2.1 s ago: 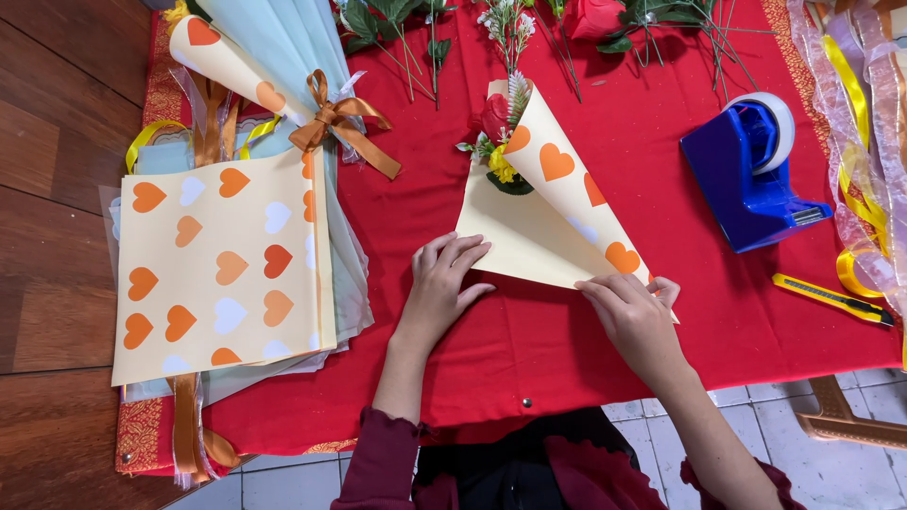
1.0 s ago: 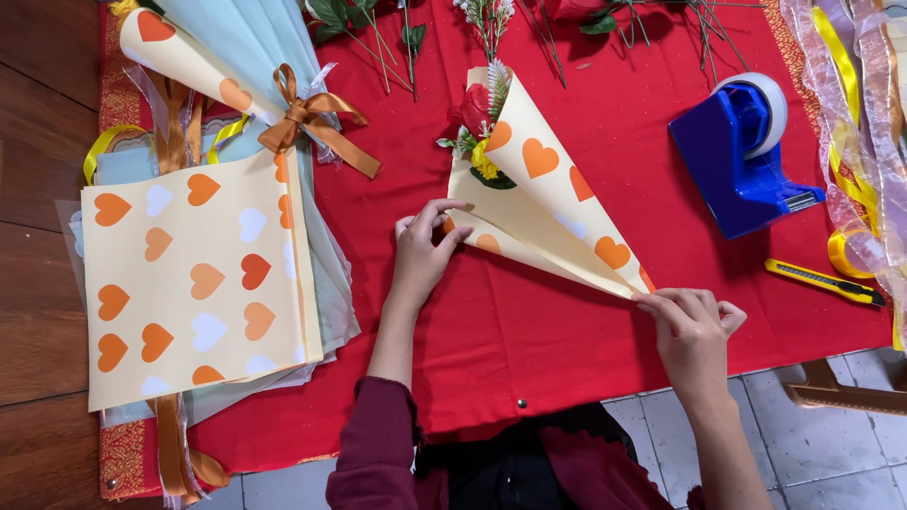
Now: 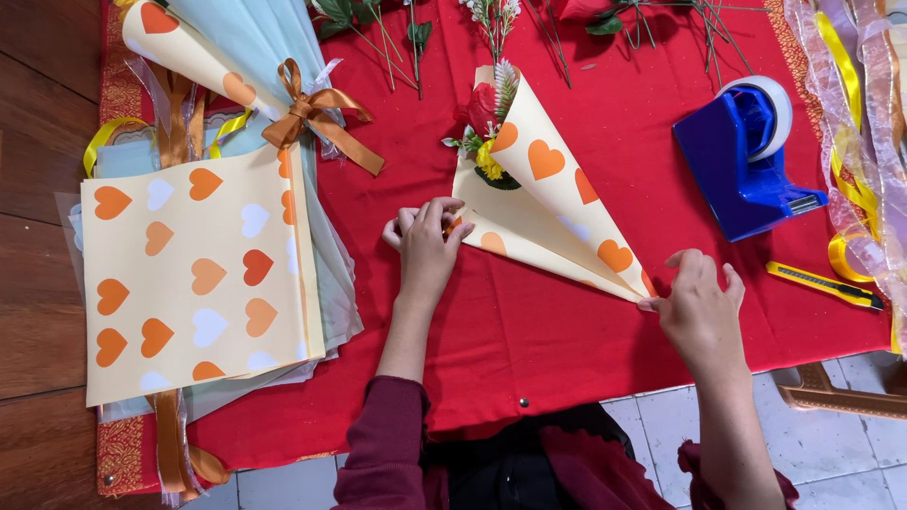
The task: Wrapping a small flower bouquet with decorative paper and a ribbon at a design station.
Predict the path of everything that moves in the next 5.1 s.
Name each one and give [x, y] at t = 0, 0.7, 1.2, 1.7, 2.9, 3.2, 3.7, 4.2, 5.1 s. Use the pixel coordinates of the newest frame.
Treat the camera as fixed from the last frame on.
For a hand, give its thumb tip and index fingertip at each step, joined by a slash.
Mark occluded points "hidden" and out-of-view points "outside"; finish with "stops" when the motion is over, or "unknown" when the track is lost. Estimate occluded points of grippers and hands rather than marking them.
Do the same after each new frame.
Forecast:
right hand: [639, 299]/[671, 269] [493, 295]/[465, 252] [543, 312]/[521, 264] [628, 336]/[597, 289] [655, 313]/[658, 301] [655, 312]/[657, 302] [580, 338]/[547, 292] [592, 337]/[562, 289] [685, 371]/[651, 316]

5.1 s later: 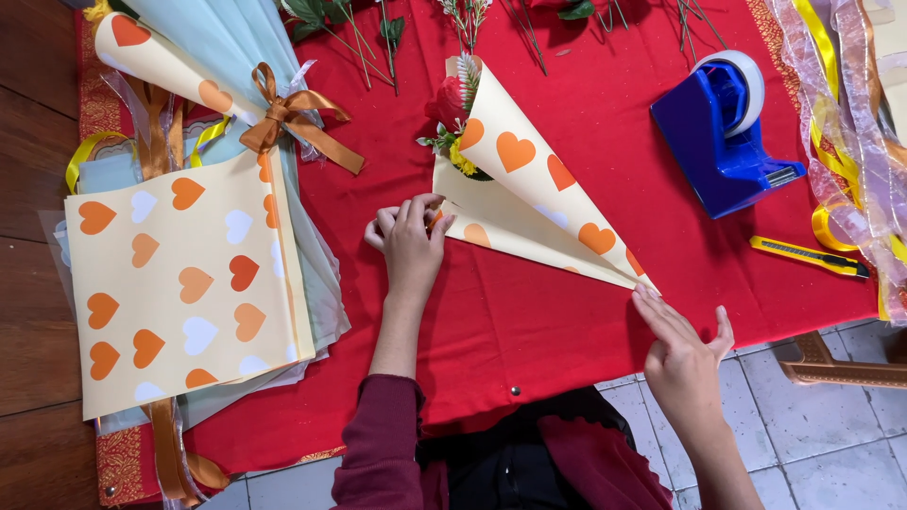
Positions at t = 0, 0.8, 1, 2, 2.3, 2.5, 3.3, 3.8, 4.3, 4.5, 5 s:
flower bouquet in heart-patterned wrapping paper: [520, 190] [523, 186] [521, 187] [518, 185] [517, 183] [516, 181] [513, 183] [453, 161] [472, 187] stops
left hand: [451, 217]/[439, 204] [450, 217]/[440, 204] [451, 217]/[438, 202] [446, 216]/[438, 202] [450, 211]/[445, 195] [561, 289]/[575, 277] [614, 311]/[625, 280] [491, 265]/[496, 234] [494, 301]/[503, 274] [496, 299]/[503, 270] [472, 271]/[475, 237]
right hand: [673, 350]/[636, 297] [650, 344]/[609, 302] [603, 309]/[587, 288] [643, 288]/[653, 279] [641, 286]/[649, 278] [644, 285]/[649, 278] [648, 288]/[647, 275] [630, 299]/[628, 289] [571, 281]/[560, 259] [539, 292]/[516, 285] [557, 315]/[526, 294]

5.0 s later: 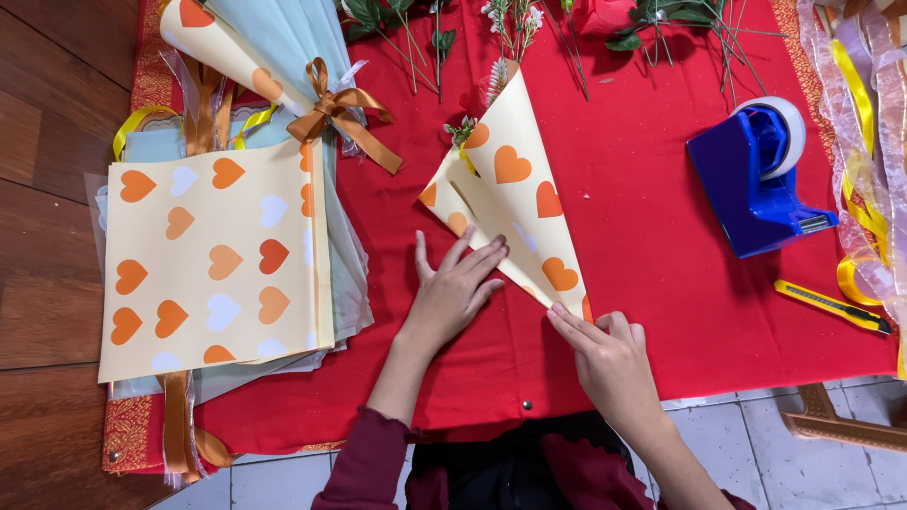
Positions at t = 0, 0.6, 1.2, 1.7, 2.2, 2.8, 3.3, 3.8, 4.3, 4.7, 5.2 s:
left hand: [501, 282]/[507, 249] [468, 203]/[467, 165] [472, 198]/[473, 164] [468, 200]/[471, 178] [468, 201]/[471, 180] [467, 199]/[470, 161] [469, 199]/[472, 163] [464, 200]/[469, 163] [463, 192]/[460, 157] [417, 202]/[416, 204] [512, 306]/[499, 289]
right hand: [580, 335]/[552, 311] [561, 370]/[529, 333] [520, 310]/[487, 278] [563, 355]/[516, 323] [581, 392]/[540, 356] [590, 410]/[546, 375] [583, 391]/[547, 365] [556, 358]/[524, 328] [520, 316]/[532, 321] [520, 319]/[532, 323] [525, 324]/[533, 321]

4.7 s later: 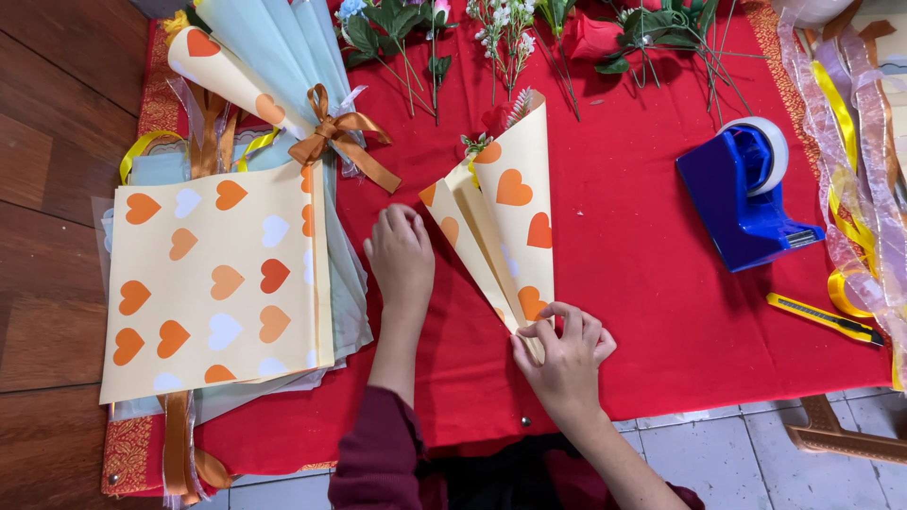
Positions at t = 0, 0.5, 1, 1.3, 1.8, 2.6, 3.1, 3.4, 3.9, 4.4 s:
flower bouquet in heart-patterned wrapping paper: [503, 220] [509, 216] [508, 218] [514, 221] [524, 221] stops
left hand: [415, 220]/[414, 222] [510, 321]/[497, 304] [508, 326]/[488, 296] [503, 325]/[488, 290] [517, 329]/[502, 285] [510, 355]/[515, 298] [508, 361]/[517, 297] [510, 342]/[490, 300] [502, 354]/[505, 297] [502, 356]/[509, 296]
right hand: [518, 334]/[530, 337] [523, 339]/[531, 336] [526, 345]/[515, 330] [520, 320]/[516, 308] [495, 264]/[504, 253] [499, 188]/[504, 177] [510, 168]/[517, 141] [515, 169]/[523, 138] [515, 170]/[528, 136] [535, 146]/[543, 126]

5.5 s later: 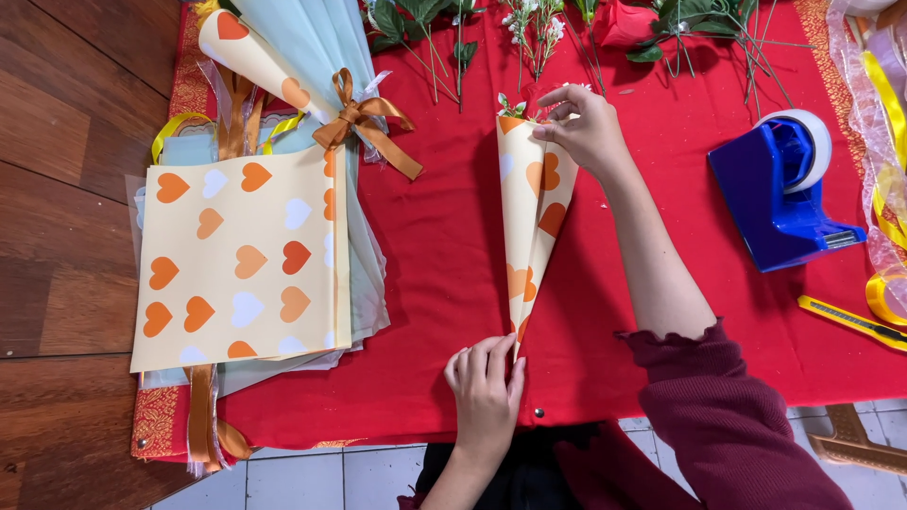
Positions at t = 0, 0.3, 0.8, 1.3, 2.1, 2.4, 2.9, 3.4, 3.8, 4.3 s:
strip of clear tape: hidden hidden hidden hidden hidden hidden [822, 203] [833, 243] [835, 247] [849, 253]
right hand: [531, 131]/[539, 109] [526, 131]/[533, 105] [524, 127]/[534, 103] [519, 253]/[538, 257] [666, 275]/[666, 273] [861, 204]/[849, 204] [838, 216]/[840, 211] [844, 253]/[850, 259] [837, 247]/[848, 253] [840, 252]/[861, 243]

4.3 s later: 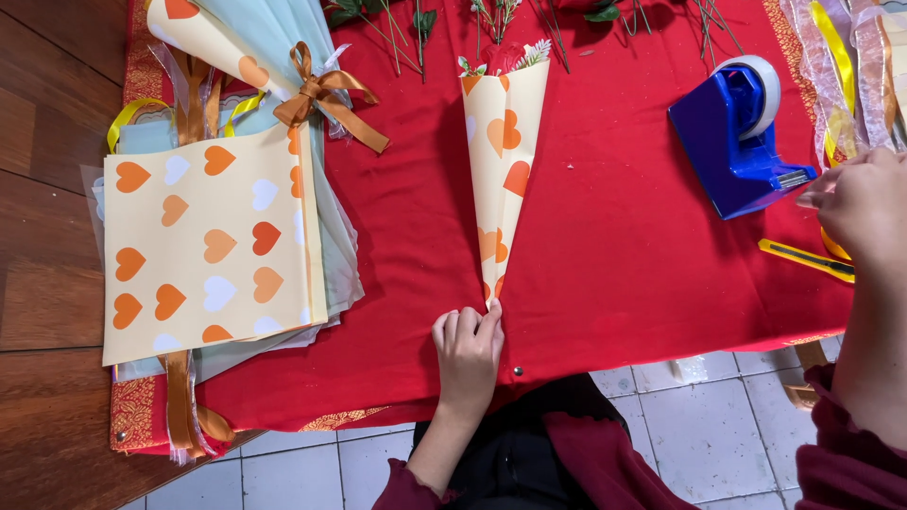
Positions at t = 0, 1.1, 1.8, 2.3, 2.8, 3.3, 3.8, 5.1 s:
flower bouquet in heart-patterned wrapping paper: [502, 164] [498, 164] [497, 164] [496, 166] [498, 164] [493, 165] [508, 174] [559, 15]
strip of clear tape: [805, 200] [494, 289] [492, 289] [490, 285] hidden hidden hidden hidden
left hand: [495, 318]/[496, 303] [493, 318]/[496, 310] [491, 318]/[496, 313] [493, 322]/[496, 310] [490, 318]/[497, 307] [493, 316]/[488, 296] [495, 285]/[482, 264] [540, 201]/[502, 131]
right hand: [796, 199]/[816, 189] [496, 286]/[500, 282] [490, 290]/[498, 284] [492, 286]/[494, 268] [499, 266]/[490, 289] [510, 252]/[514, 224] [523, 305]/[516, 278] [544, 165]/[591, 34]

